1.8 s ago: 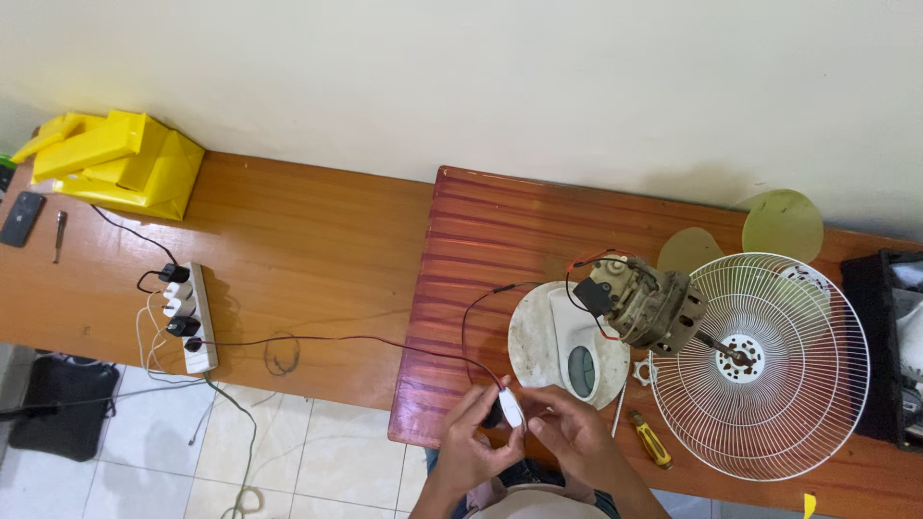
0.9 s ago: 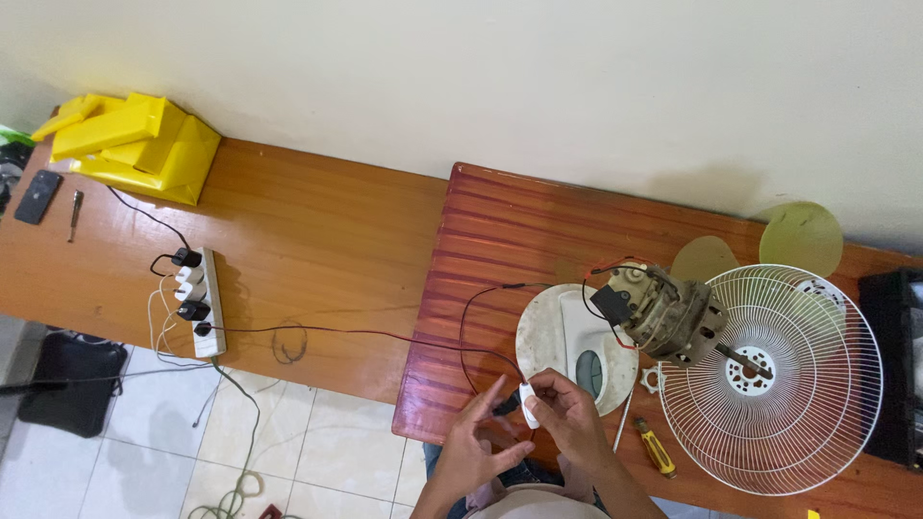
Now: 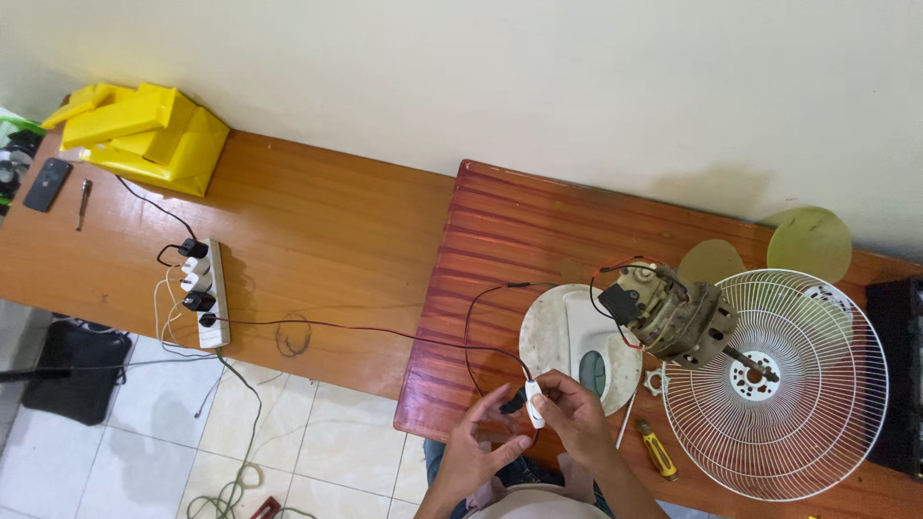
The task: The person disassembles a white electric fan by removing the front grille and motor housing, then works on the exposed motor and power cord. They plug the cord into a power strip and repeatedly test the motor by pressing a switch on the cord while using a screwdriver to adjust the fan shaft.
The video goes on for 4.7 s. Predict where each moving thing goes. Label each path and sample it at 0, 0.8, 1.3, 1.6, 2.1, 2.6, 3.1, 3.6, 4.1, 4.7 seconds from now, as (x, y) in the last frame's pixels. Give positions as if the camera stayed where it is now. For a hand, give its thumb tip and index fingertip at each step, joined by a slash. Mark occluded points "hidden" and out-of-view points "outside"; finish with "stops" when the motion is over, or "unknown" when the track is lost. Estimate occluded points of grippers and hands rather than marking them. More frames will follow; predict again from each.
black fan plug with cord: (513, 402) (512, 405) (501, 417) (505, 414) hidden hidden hidden hidden hidden hidden
left hand: (526, 440)/(508, 387) (519, 427)/(510, 399) (518, 425)/(510, 402) (522, 429)/(510, 402) (510, 404)/(513, 394) (518, 406)/(518, 396) (502, 412)/(494, 401) (508, 416)/(515, 398) (517, 417)/(500, 383) (506, 415)/(511, 402)
right hand: (537, 399)/(531, 389) (535, 400)/(525, 392) (528, 416)/(514, 390) (532, 409)/(518, 396) (536, 411)/(522, 382) stops

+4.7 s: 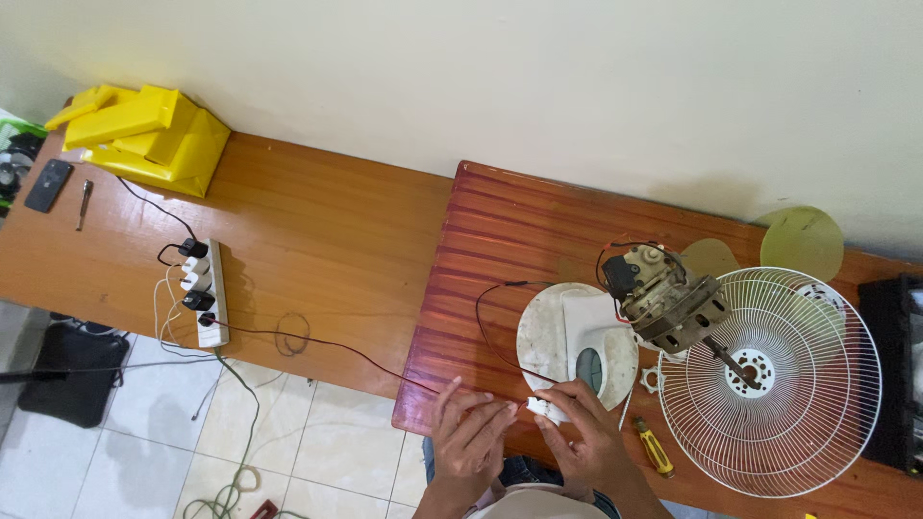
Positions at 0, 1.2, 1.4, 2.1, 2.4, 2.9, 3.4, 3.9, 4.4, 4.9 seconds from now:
white inline switch socket on red-black cord: (547, 409) (547, 411) (549, 408) (550, 406) (544, 407) (557, 427) (586, 388) (587, 386) (610, 372) (609, 379)
black fan plug with cord: hidden hidden hidden hidden hidden hidden (545, 383) (553, 387) (578, 375) (585, 381)
left hand: (507, 416)/(512, 403) (530, 419)/(524, 400) (525, 415)/(524, 399) (533, 421)/(524, 400) (509, 404)/(504, 376) (251, 352)/(268, 334) (225, 343)/(194, 334) (202, 362)/(202, 361) (431, 375)/(428, 363) (590, 392)/(585, 376)
right hand: (538, 418)/(540, 390) (537, 418)/(534, 396) (540, 415)/(535, 396) (543, 410)/(536, 393) (537, 415)/(531, 396) (552, 437)/(547, 414) (586, 391)/(578, 380) (611, 386)/(594, 381) (609, 394)/(607, 364) (616, 398)/(617, 374)

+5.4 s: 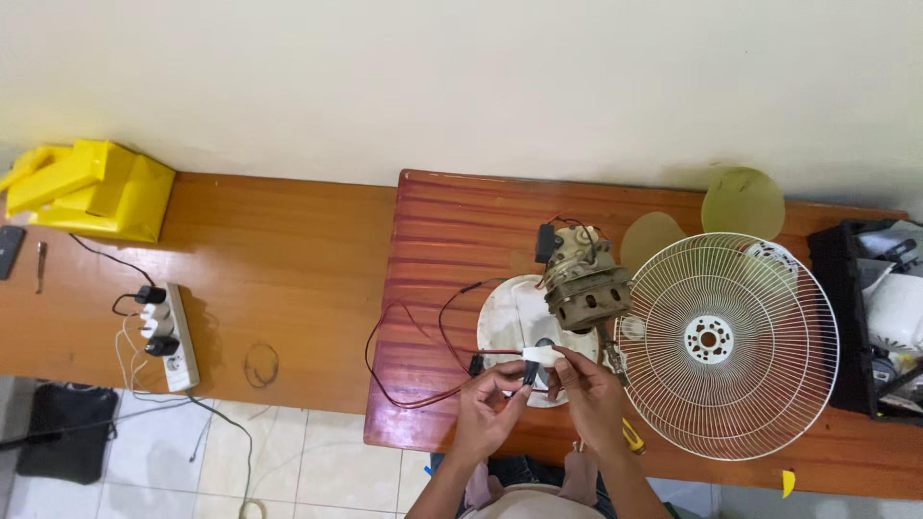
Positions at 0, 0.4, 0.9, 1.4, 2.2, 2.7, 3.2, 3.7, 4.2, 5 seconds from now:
white inline switch socket on red-black cord: (542, 356) (548, 345) (550, 360) (542, 378) (545, 382) (537, 381) (507, 381) (509, 389) (514, 387) (519, 378)
black fan plug with cord: (529, 373) hidden hidden hidden (484, 356) (494, 353) stops
long thin silver screwdriver: (581, 441) (581, 441) (581, 441) (581, 441) (581, 441) (581, 441) (581, 441) (587, 423) (595, 420) (613, 416)
left hand: (530, 390)/(523, 390) (544, 435)/(533, 429) (455, 368)/(453, 353) (444, 374)/(447, 346) (499, 361)/(484, 332) (525, 396)/(523, 366) (506, 384)/(507, 365) (508, 394)/(512, 373) (513, 394)/(509, 358) (515, 391)/(521, 356)
right hand: (562, 364)/(553, 350) (573, 353)/(559, 356) (570, 370)/(558, 357) (561, 388)/(553, 378) (565, 393)/(557, 382) (558, 392)/(550, 386) (602, 425)/(605, 407) (580, 422)/(578, 411) (567, 414)/(564, 399) (579, 406)/(575, 392)

